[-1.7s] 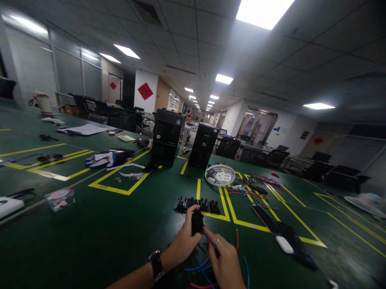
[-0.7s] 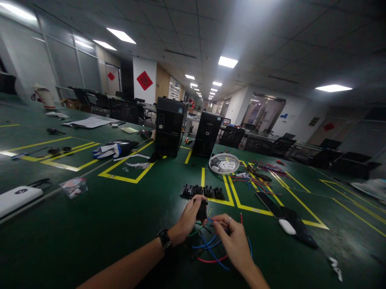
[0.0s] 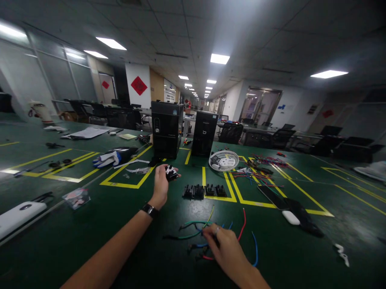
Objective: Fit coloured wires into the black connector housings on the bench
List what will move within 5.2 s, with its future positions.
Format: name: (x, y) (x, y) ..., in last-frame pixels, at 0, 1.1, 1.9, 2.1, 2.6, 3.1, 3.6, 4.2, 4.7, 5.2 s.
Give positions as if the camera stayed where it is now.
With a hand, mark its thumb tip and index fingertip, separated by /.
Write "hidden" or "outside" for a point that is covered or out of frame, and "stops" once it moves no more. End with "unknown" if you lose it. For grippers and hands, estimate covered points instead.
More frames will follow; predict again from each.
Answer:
black connector housing: (171, 173) (187, 189) (198, 190) (205, 192) (192, 197) (199, 207) (206, 211) (206, 210) (204, 212) (207, 214)
red wire: (241, 231) (247, 236) (327, 252) (330, 254) (331, 267) stops
yellow-green wire: (194, 234) (184, 234) (274, 270) (276, 268) (281, 246) (240, 227) (248, 234) (248, 234) (248, 235) (252, 235)
left hand: (165, 165)/(170, 166) (192, 193)/(193, 185) (203, 196)/(204, 187) (209, 197)/(208, 182) (198, 205)/(195, 191) (207, 218)/(205, 199) (208, 226)/(210, 199) (209, 225)/(210, 199) (204, 224)/(210, 205) (203, 227)/(210, 209)
right hand: (206, 237)/(201, 238) (190, 241)/(186, 221) (285, 275)/(275, 264) (286, 281)/(275, 255) (241, 234)/(238, 236) (209, 217)/(207, 221) (213, 213)/(215, 221) stops

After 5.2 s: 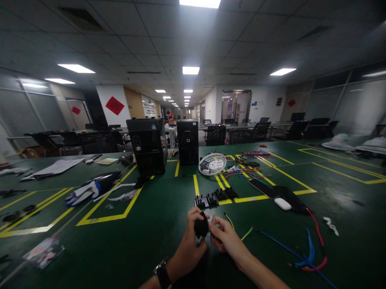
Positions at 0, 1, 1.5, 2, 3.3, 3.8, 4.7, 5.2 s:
black connector housing: (201, 226) (195, 218) (184, 202) (171, 207) stops
black connector housing: (200, 201) (200, 201) (200, 201) (200, 201) (196, 215) (206, 221) (204, 223) (209, 227)
yellow-green wire: (246, 235) (240, 232) (244, 233) (237, 238) (220, 268) stops
green wire: (230, 221) (230, 221) (230, 221) (230, 221) (236, 233) hidden hidden hidden
left hand: (201, 241)/(204, 219) (185, 204)/(190, 199) (175, 192)/(175, 188) (171, 189)/(172, 196) (199, 221)/(201, 206) (213, 232)/(209, 213) (213, 231)/(209, 212) (211, 238)/(215, 221)
right hand: (208, 222)/(214, 229) (202, 221)/(201, 228) (204, 229)/(203, 234) (198, 259)/(200, 262) (240, 251)/(238, 250) (213, 223)/(216, 226) (211, 223)/(216, 229) (213, 221)/(220, 230)

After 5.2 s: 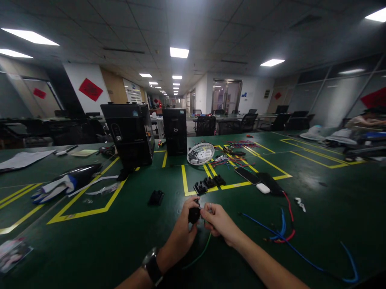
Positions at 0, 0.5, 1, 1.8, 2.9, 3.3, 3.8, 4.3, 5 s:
black connector housing: (194, 214) (187, 218) (183, 211) (177, 206) (180, 199) (176, 199) (171, 198) stops
black connector housing: (200, 188) (200, 188) (200, 188) (200, 188) (200, 188) (200, 188) (200, 188) (183, 199) (185, 202)
red wire: (293, 221) (293, 221) (293, 221) (293, 221) (292, 214) (294, 211) (223, 205) (229, 212) (240, 223)
left hand: (196, 223)/(200, 207) (184, 203)/(191, 202) (177, 198)/(181, 198) (177, 188)/(178, 189) (182, 206)/(187, 192) (180, 203)/(188, 186) (202, 195)/(200, 183) (194, 207)/(183, 196) (196, 208)/(186, 196)
right hand: (198, 208)/(205, 215) (190, 214)/(196, 218) (193, 215)/(194, 222) (184, 249)/(177, 243) (295, 232)/(289, 234) (311, 214)/(305, 210) (231, 207)/(227, 208) (213, 201)/(204, 190) (205, 210)/(196, 199)

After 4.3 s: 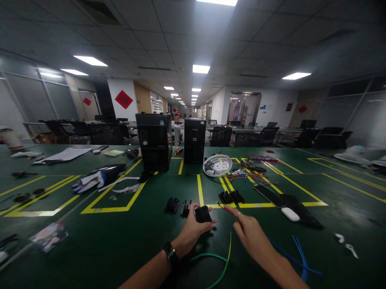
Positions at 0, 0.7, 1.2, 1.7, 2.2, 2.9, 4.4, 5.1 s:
black connector housing: (203, 214) (205, 218) (206, 219) (206, 220) (212, 224) (181, 176) hidden hidden
black connector housing: (226, 197) (226, 197) (226, 197) (226, 197) (226, 197) (226, 197) (228, 200) (215, 216)
red wire: (254, 239) (269, 256) (271, 256) (269, 257) (275, 259) (265, 284) (237, 286) (237, 286)
blue wire: (286, 254) (286, 254) (286, 254) (286, 254) (286, 254) (286, 254) (273, 213) (231, 217)
left hand: (213, 226)/(201, 210) (215, 227)/(204, 211) (216, 229)/(207, 212) (215, 232)/(209, 214) (219, 232)/(215, 218) (170, 168)/(179, 169) (231, 204)/(225, 197) (226, 228)/(215, 209)
right hand: (235, 222)/(224, 207) (225, 231)/(216, 216) (225, 233)/(216, 217) (223, 237)/(215, 217) (227, 236)/(215, 217) (218, 260)/(212, 262) (265, 207)/(261, 208) (232, 223)/(224, 213)

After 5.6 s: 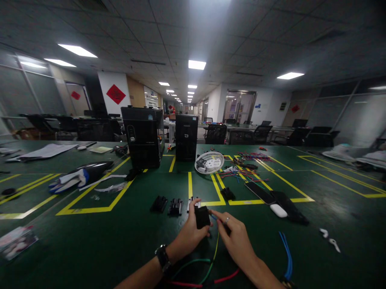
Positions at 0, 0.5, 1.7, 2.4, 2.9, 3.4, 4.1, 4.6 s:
black connector housing: (202, 217) (205, 222) (210, 216) (201, 217) (207, 207) (203, 206) stops
black connector housing: (228, 194) (228, 194) (228, 194) (228, 194) (228, 194) (220, 203) (203, 222) (201, 221)
blue wire: (215, 217) hidden (224, 218) (210, 253) stops
blue wire: (286, 254) (286, 254) (286, 254) (286, 254) (286, 254) (286, 254) (291, 263) (277, 257)
blue wire: (289, 254) (289, 254) (289, 254) (289, 254) (289, 254) (289, 254) (297, 268) hidden
left hand: (210, 228)/(201, 201) (206, 233)/(208, 215) (221, 225)/(210, 210) (206, 202)/(205, 203) (187, 193)/(188, 189) (193, 199)/(196, 197) (200, 208)/(205, 208) (199, 207)/(204, 208)
right hand: (218, 221)/(210, 211) (219, 226)/(208, 215) (229, 220)/(222, 218) (209, 229)/(208, 206) (209, 210)/(206, 201) unknown

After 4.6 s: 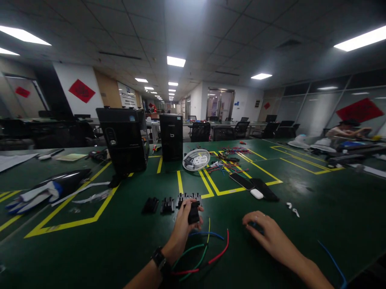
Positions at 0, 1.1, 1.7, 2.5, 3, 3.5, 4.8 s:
black connector housing: (151, 206) (151, 206) (151, 206) (151, 206) (151, 206) (168, 201) (178, 200)
black connector housing: (168, 206) (168, 206) (168, 206) hidden hidden (178, 200) (200, 196)
black connector housing: (182, 201) (182, 201) (182, 201) (182, 201) (182, 201) (187, 199) (210, 194)
black connector housing: (195, 198) (195, 198) (195, 198) (195, 198) (195, 198) (199, 198) (220, 193)
black connector housing: (194, 213) (193, 212) (193, 213) (168, 195) (207, 198) (209, 196) (230, 192)
blue wire: (256, 227) hidden hidden (194, 245) (188, 260) stops
left hand: (191, 201)/(195, 201) (190, 204)/(195, 200) (193, 206)/(195, 202) (157, 186)/(165, 187) (178, 197)/(178, 187) (173, 205)/(173, 194) (185, 207)/(176, 196)
right hand: (249, 226)/(244, 226) (201, 207)/(200, 210) (204, 215)/(193, 207) (201, 228)/(195, 224) (207, 205)/(203, 191) (208, 203)/(205, 187) (228, 213)/(224, 214)

